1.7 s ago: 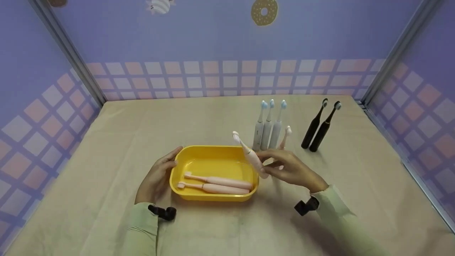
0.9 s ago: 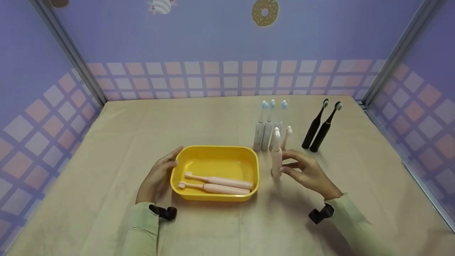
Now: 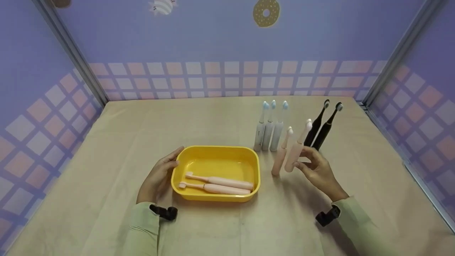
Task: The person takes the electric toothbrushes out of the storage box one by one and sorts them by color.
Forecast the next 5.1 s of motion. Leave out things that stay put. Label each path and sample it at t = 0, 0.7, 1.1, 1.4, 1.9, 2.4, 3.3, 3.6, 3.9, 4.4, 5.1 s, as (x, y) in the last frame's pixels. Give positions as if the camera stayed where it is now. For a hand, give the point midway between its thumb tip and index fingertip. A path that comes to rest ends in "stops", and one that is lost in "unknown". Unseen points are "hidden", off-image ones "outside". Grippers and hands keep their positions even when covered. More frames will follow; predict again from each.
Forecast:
right hand: (292, 154) (288, 154) (287, 155) (287, 156) (286, 158) (285, 158) (285, 155) (289, 153) (292, 151) (294, 155) (279, 163)

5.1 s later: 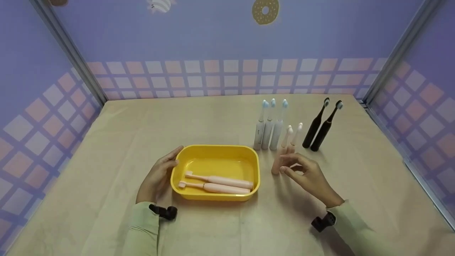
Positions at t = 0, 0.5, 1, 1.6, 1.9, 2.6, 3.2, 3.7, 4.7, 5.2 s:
right hand: (279, 161) (267, 163) (253, 164) (236, 165) (229, 166) (222, 166) (222, 170) (225, 175) stops

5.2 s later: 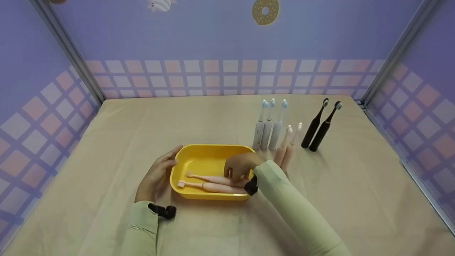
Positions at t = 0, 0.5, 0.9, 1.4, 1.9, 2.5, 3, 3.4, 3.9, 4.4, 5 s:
pink electric toothbrush: (220, 180) (220, 180) (218, 178) (218, 172) (216, 167) (217, 162) (224, 159) (234, 153) (245, 152) (259, 156) (281, 156)
right hand: (225, 178) (226, 180) (226, 178) (226, 173) (225, 170) (226, 166) (233, 163) (240, 161) (250, 159) (259, 162) (278, 160)

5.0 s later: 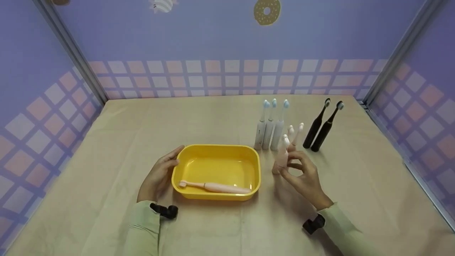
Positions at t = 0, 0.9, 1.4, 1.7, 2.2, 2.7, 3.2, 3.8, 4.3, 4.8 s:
pink electric toothbrush: (283, 156) (306, 147) (305, 149) stops
right hand: (280, 160) (299, 153) (297, 153) (297, 154) (296, 155) (295, 156) (294, 154) (295, 155) (297, 151) (307, 146)

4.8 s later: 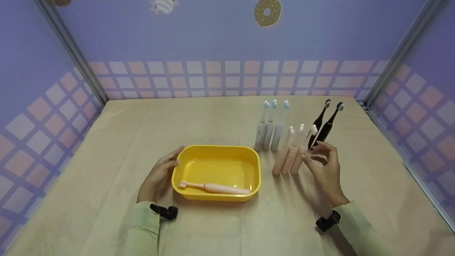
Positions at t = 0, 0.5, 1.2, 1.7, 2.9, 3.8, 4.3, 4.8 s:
right hand: (307, 147) (303, 149) (274, 155) (250, 161) (227, 176) (221, 184) (225, 186) (225, 184)

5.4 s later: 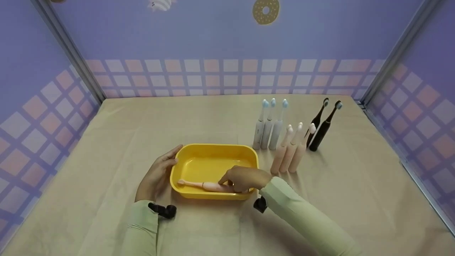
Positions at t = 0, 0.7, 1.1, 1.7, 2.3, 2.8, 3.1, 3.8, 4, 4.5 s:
pink electric toothbrush: (213, 187) (213, 188) (213, 188) (212, 185) (211, 182) (212, 177) (214, 172) (219, 166) (221, 164) (227, 159)
right hand: (224, 183) (223, 184) (223, 184) (222, 183) (222, 183) (225, 178) (226, 174) (233, 171) (234, 170) (240, 168)

